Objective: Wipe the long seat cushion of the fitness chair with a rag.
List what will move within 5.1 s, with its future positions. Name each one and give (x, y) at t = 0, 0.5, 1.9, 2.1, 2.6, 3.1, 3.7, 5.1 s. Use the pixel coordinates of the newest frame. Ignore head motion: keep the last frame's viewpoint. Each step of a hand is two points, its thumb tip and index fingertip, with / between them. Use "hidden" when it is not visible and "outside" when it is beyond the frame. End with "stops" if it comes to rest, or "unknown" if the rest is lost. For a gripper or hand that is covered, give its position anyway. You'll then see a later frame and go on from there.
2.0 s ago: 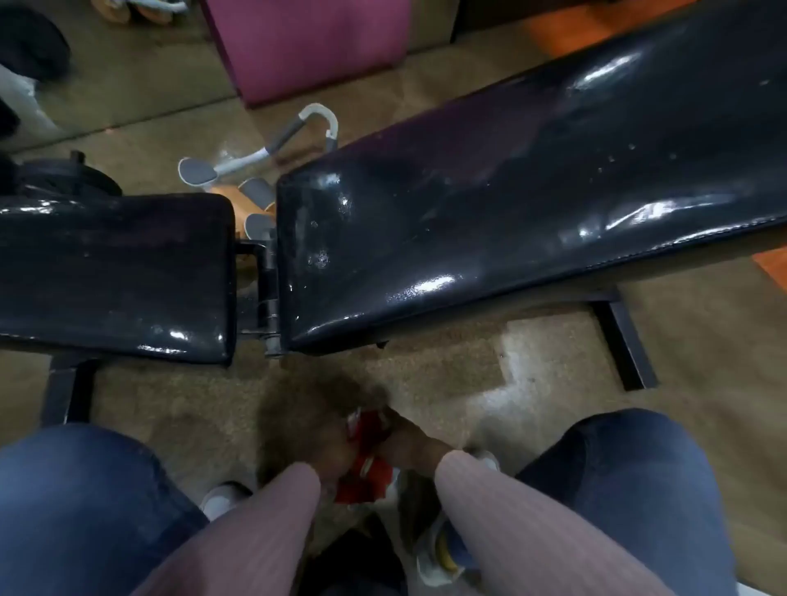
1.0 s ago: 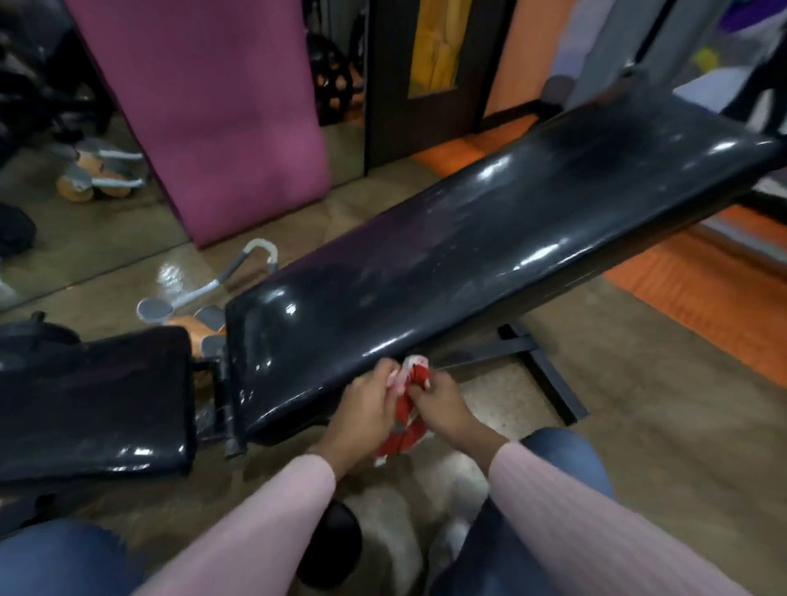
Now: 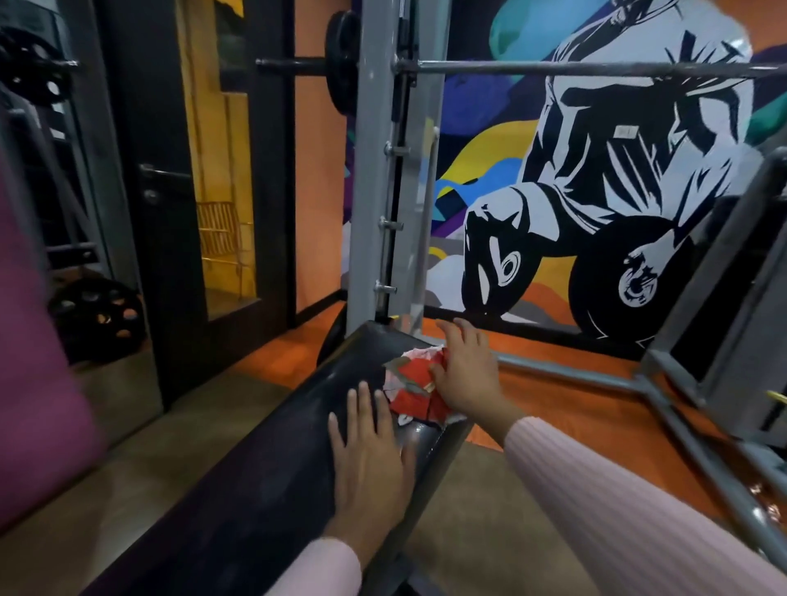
red and white rag: (421, 386) (426, 388) (426, 376) (431, 391) (424, 385) (424, 381) (413, 369) (399, 360)
left hand: (409, 432)/(384, 409) (377, 442)/(361, 420) (356, 458)/(359, 440) stops
right hand: (434, 360)/(438, 320) (399, 388)/(399, 357) (394, 375)/(396, 348) (412, 395)/(400, 368) (401, 387)/(394, 359) (403, 384)/(394, 358) (388, 369)/(384, 345) (382, 362)/(377, 341)

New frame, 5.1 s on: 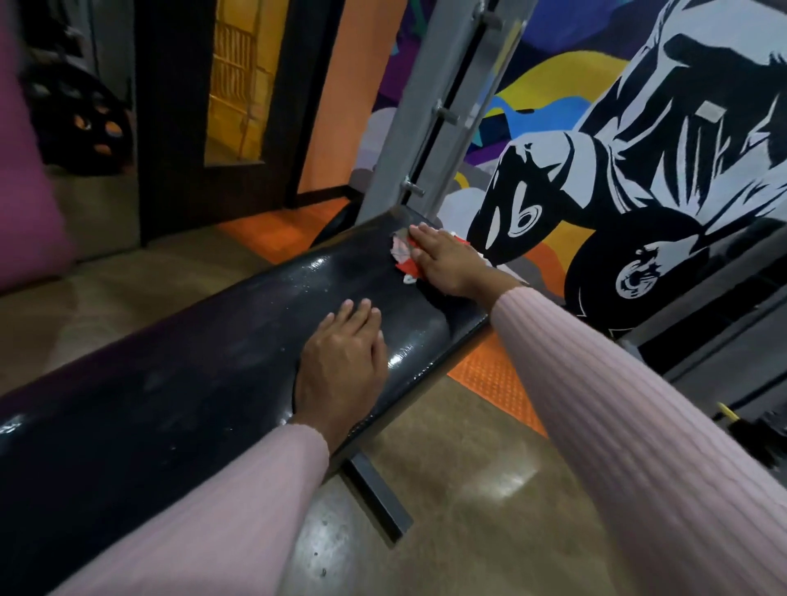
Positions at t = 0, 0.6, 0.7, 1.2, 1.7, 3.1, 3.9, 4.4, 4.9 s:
red and white rag: (430, 254) (414, 244) (414, 262) (410, 259) (395, 255) (379, 243) (397, 230) (403, 241) (405, 258)
left hand: (373, 333)/(371, 316) (374, 331)/(372, 316) (374, 332)/(372, 317) (375, 332)/(371, 316) (378, 333)/(373, 313) (383, 335)/(379, 297) (379, 338)/(374, 308) (379, 340)/(376, 307) (378, 341)/(375, 324)
right hand: (413, 250)/(412, 227) (388, 243)/(391, 220) (392, 261)/(386, 234) (389, 260)/(381, 241) (377, 258)/(365, 236) (354, 242)/(344, 232) (375, 228)/(371, 219) (377, 242)/(372, 223) (379, 260)/(371, 236)

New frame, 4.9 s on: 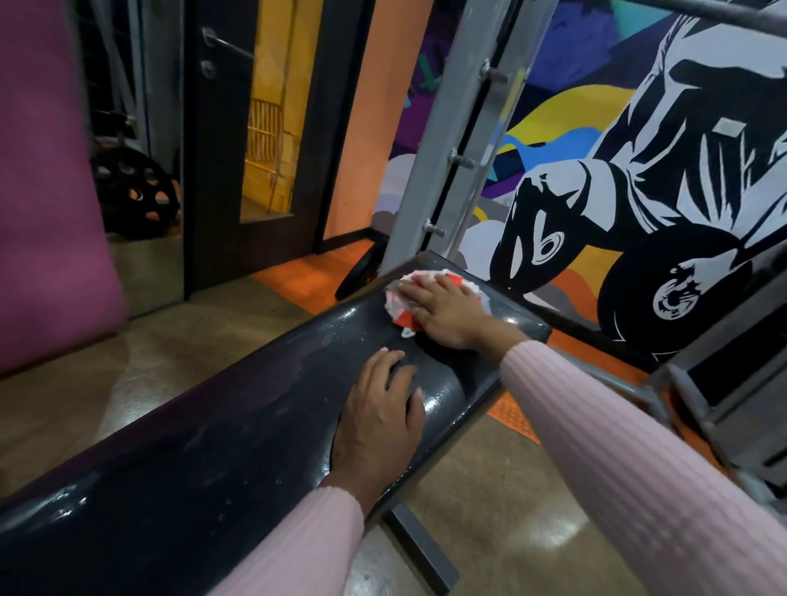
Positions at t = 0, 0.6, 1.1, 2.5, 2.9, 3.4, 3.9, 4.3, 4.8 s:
red and white rag: (434, 302) (439, 329) (430, 337) (451, 352) (450, 353) (431, 375) (430, 397) (423, 401) (425, 408)
left hand: (415, 388)/(411, 370) (412, 388)/(416, 346) (409, 390)/(413, 352) (405, 394)/(413, 353) (390, 415)/(402, 390) (393, 504)/(401, 472) (371, 510)/(385, 466) stops
right hand: (409, 306)/(400, 283) (423, 342)/(402, 315) (415, 350)/(394, 320) (428, 363)/(411, 329) (427, 363)/(410, 332) (410, 388)/(386, 350) (415, 409)/(390, 373) (405, 415)/(383, 375) (406, 425)/(383, 383)

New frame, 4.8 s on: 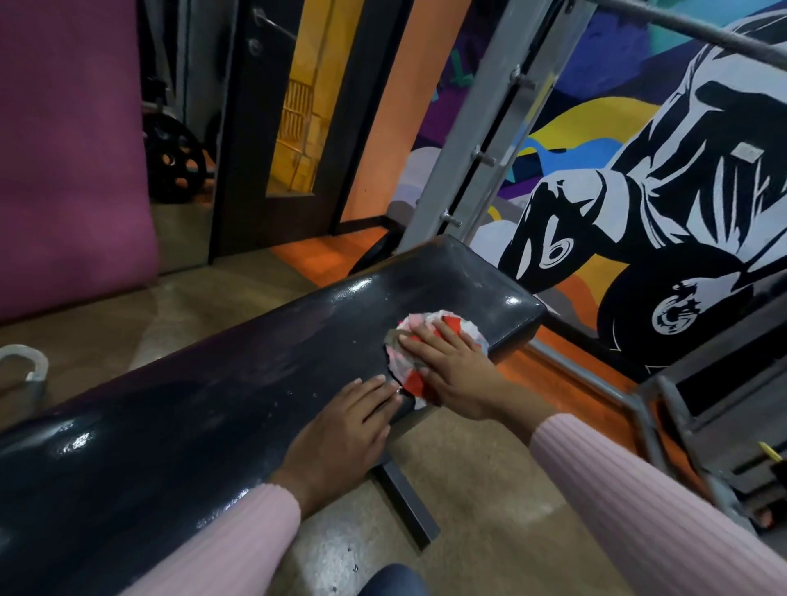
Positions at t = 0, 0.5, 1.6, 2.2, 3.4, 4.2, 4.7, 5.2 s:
red and white rag: (435, 354) (427, 358) (437, 333) (410, 308) (424, 337) (389, 321) (398, 330) (403, 333)
left hand: (387, 424)/(399, 395) (386, 423)/(397, 399) (385, 423)/(392, 398) (385, 426)/(395, 401) (383, 423)/(392, 400) (367, 444)/(377, 416) stops
right hand: (419, 365)/(402, 333) (414, 369)/(397, 337) (424, 339)/(408, 313) (385, 311)/(378, 287) (411, 344)/(394, 318) (368, 329)/(357, 304) (376, 343)/(366, 314) (381, 346)/(368, 316)

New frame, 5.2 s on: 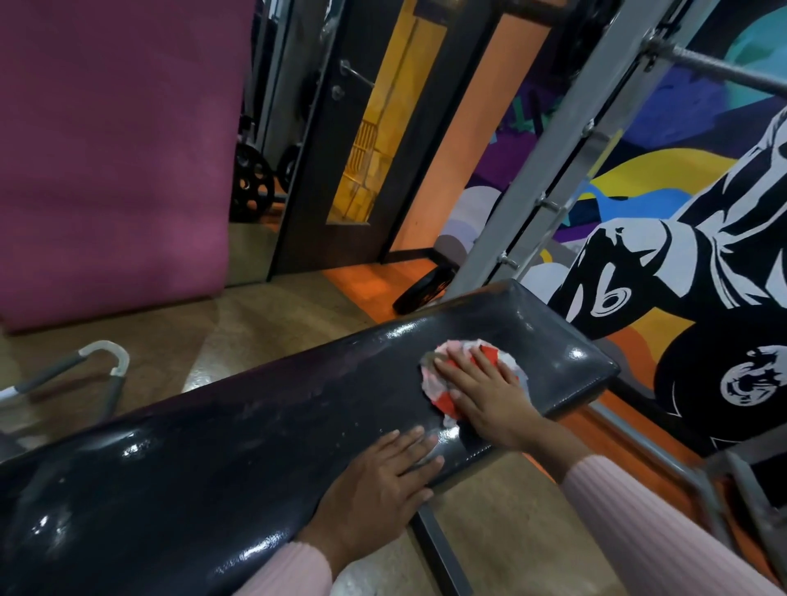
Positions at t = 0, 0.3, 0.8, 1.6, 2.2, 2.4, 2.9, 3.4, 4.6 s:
red and white rag: (473, 379) (477, 348) (462, 350) (460, 355) (441, 338) (410, 361) (414, 365) (401, 371) (420, 345)
left hand: (430, 489)/(440, 460) (430, 489)/(442, 460) (430, 486)/(441, 458) (429, 486)/(441, 458) (430, 487)/(440, 457) (429, 487)/(440, 453) (414, 493)/(430, 457) (333, 534)/(345, 500) (303, 532)/(259, 457)
right hand: (451, 390)/(437, 356) (452, 349)/(445, 325) (437, 353)/(429, 327) (443, 362)/(430, 336) (416, 340)/(409, 319) (393, 367)/(377, 344) (396, 373)/(379, 349) (383, 380)/(366, 356) (394, 350)/(386, 326)

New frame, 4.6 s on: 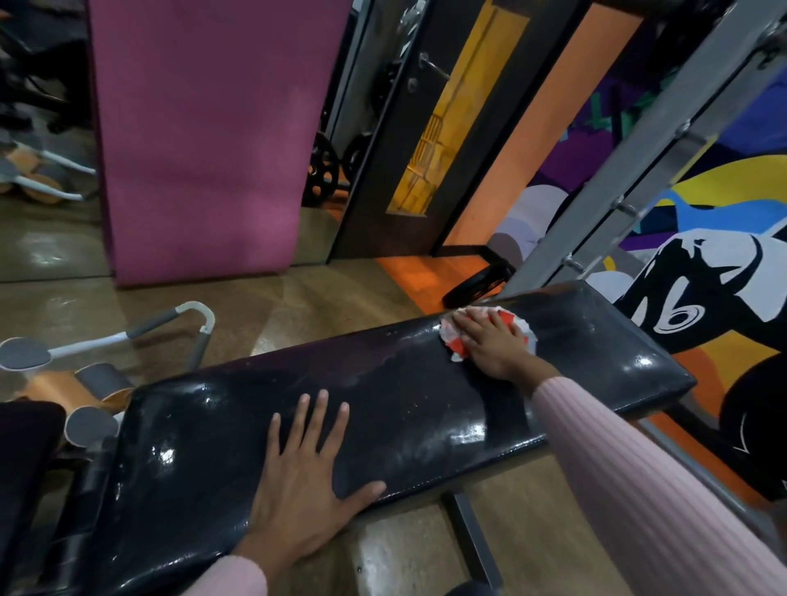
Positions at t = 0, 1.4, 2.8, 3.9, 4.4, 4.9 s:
red and white rag: (487, 333) (464, 338) (459, 353) (444, 344) (440, 365) (443, 393)
left hand: (378, 480)/(340, 413) (354, 460)/(338, 416) (354, 458)/(337, 415) (356, 457)/(339, 409) (358, 456)/(339, 410) (373, 449)/(359, 390)
right hand: (462, 335)/(455, 312) (442, 337)/(434, 317) (441, 359)/(427, 334) (418, 348)/(409, 325) (415, 375)/(401, 344) (424, 407)/(403, 373)

